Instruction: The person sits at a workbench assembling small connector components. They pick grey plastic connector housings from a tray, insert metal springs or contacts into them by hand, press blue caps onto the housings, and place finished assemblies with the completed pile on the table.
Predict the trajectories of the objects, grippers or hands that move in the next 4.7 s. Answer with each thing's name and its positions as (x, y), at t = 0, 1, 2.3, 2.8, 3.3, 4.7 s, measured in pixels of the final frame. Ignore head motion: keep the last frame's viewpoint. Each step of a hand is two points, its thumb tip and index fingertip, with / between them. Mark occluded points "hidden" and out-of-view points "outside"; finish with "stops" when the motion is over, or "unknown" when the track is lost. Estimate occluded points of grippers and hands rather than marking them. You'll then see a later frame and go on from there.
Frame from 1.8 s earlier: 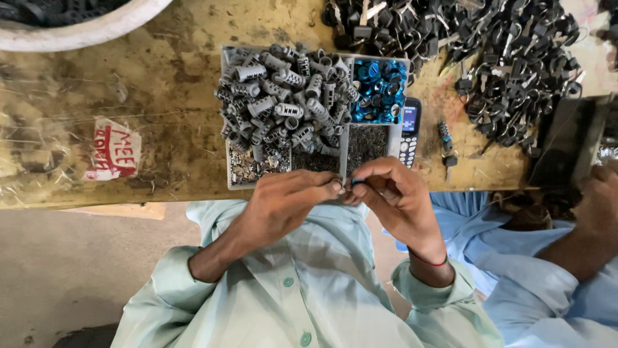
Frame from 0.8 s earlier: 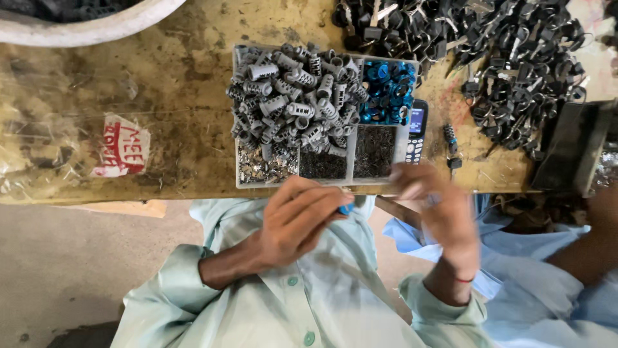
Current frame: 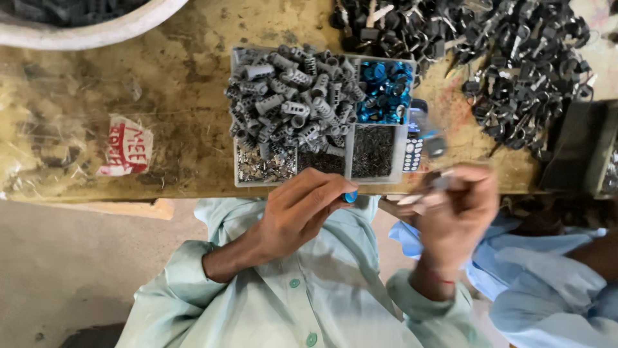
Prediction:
left hand: (344, 201)/(347, 182) (282, 181)/(280, 171) (326, 183)/(333, 170) (324, 187)/(333, 177) (324, 179)/(330, 168) (326, 183)/(328, 176)
right hand: (426, 184)/(446, 177) (353, 164)/(353, 146) (348, 182)/(335, 183) (347, 179)/(339, 181) (343, 179)/(340, 173) (386, 161)/(386, 153)

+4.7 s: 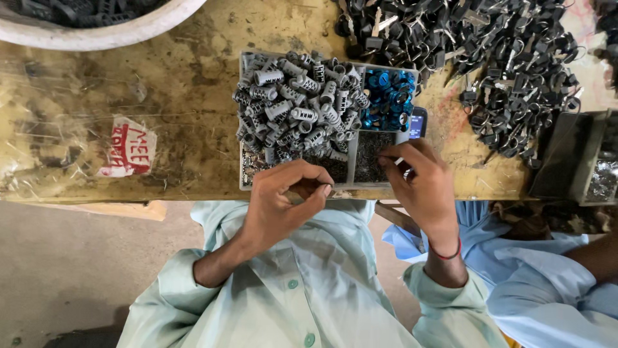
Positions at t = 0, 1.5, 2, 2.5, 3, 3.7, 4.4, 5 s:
small metal plate with spring and pin: (331, 186) (334, 201) (340, 209) (333, 210) (334, 211) (333, 210) (332, 207) (338, 212)
left hand: (326, 187)/(327, 180) (330, 205)/(333, 203) (332, 211)/(336, 212) (325, 216)/(326, 213) (328, 213)/(329, 207) (327, 212)/(328, 207) (327, 210)/(328, 205) (330, 214)/(334, 212)
right hand: (384, 166)/(384, 158) (344, 208)/(343, 201) (350, 209)/(349, 205) (351, 211)/(350, 194) (385, 181)/(370, 152) (389, 183)/(369, 157) (377, 188)/(370, 167) (346, 207)/(344, 186)

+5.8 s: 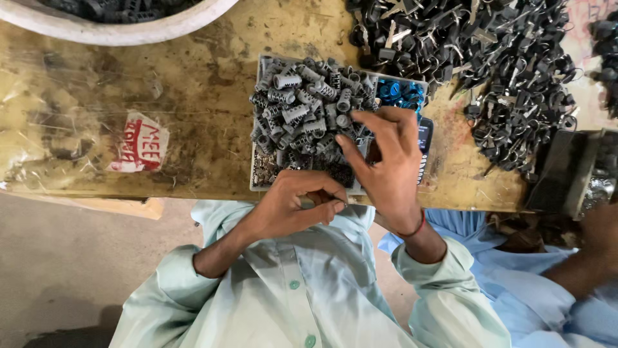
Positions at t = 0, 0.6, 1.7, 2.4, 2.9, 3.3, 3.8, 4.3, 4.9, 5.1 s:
grey slotted cylinder housing: (344, 123) (356, 194) (340, 194) (354, 193) (342, 207) (335, 200) (338, 205) (339, 207) stops
blue metal cap: hidden hidden hidden (359, 192) (345, 209) (341, 199) (344, 205) (345, 207) stops
right hand: (346, 136)/(360, 118) (354, 202)/(353, 177) (380, 158)/(374, 142) (366, 194)/(366, 188) (344, 210)/(347, 192) (438, 176)/(439, 168) (408, 170)/(423, 154) (409, 175)/(418, 160) stops

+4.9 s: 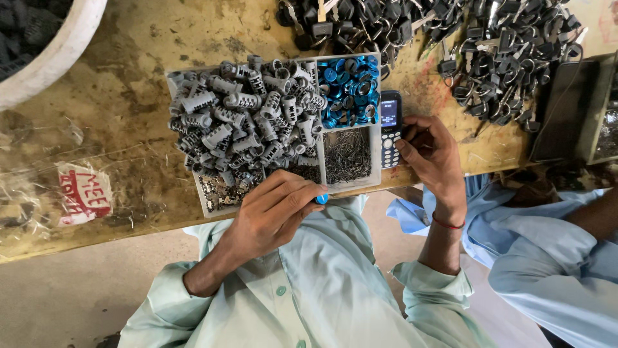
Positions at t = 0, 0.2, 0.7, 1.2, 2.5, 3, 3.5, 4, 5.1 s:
right hand: (396, 143)/(405, 123) (397, 144)/(405, 124) (397, 144)/(406, 123) (397, 144)/(406, 124) (389, 140)/(404, 117) (388, 141)/(404, 119) (400, 135)/(406, 121) (397, 136)/(405, 119) (382, 149)/(400, 118)

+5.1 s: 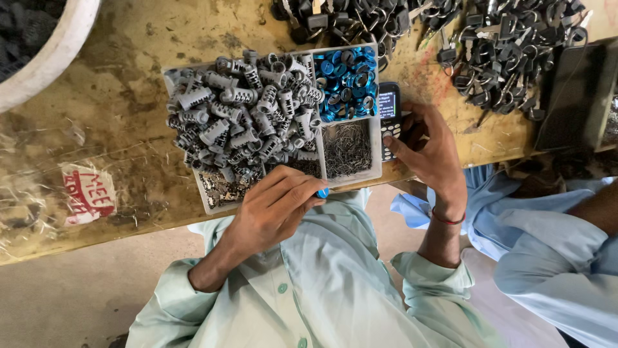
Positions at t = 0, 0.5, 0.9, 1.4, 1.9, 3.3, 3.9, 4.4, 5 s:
grey slotted cylinder housing: (318, 194) (317, 194) (316, 195) (317, 195) (318, 189) (304, 183) (315, 153) (299, 152) hidden
blue metal cap: (323, 193) (322, 193) (321, 194) (321, 194) (324, 189) (312, 185) (322, 154) (304, 154) (319, 193)
pair of black-headed keys: hidden hidden hidden hidden hidden hidden outside (336, 146) hidden
left hand: (314, 200)/(323, 181) (314, 199)/(322, 182) (312, 200)/(320, 183) (313, 198)/(322, 181) (312, 194)/(322, 179) (299, 187)/(308, 178) (307, 166)/(318, 148) (298, 164)/(294, 143) (314, 202)/(316, 183)
right hand: (385, 143)/(403, 110) (388, 143)/(402, 110) (387, 143)/(401, 110) (388, 141)/(402, 107) (389, 138)/(403, 106) (431, 139)/(440, 107) (536, 99)/(565, 37) (334, 150)/(324, 122) (336, 201)/(319, 163)

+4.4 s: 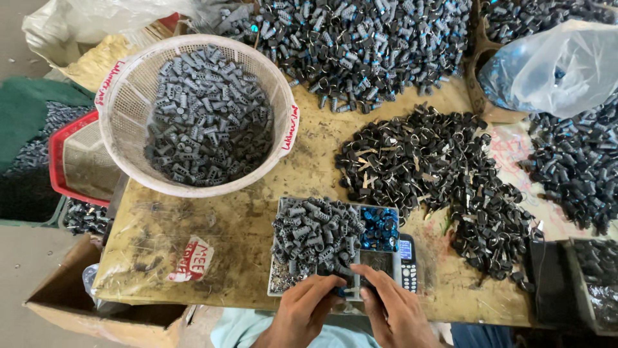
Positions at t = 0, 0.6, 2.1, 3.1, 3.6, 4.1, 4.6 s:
grey slotted cylinder housing: (336, 291) hidden (445, 257) stops
blue metal cap: (341, 292) (348, 333) (447, 267) stops
pair of black-headed keys: (369, 287) hidden (446, 281) stops
left hand: (335, 299)/(337, 279) (341, 342)/(346, 321) (281, 317)/(288, 299) (287, 318)/(294, 305) (283, 308)/(282, 300) (282, 311)/(282, 302) (304, 307)/(306, 298)
right hand: (366, 293)/(360, 269) (362, 342)/(353, 299) (461, 281)/(464, 258) (360, 321)/(356, 311) (344, 319)/(331, 289) (332, 310)/(341, 299) (339, 305)/(340, 298)

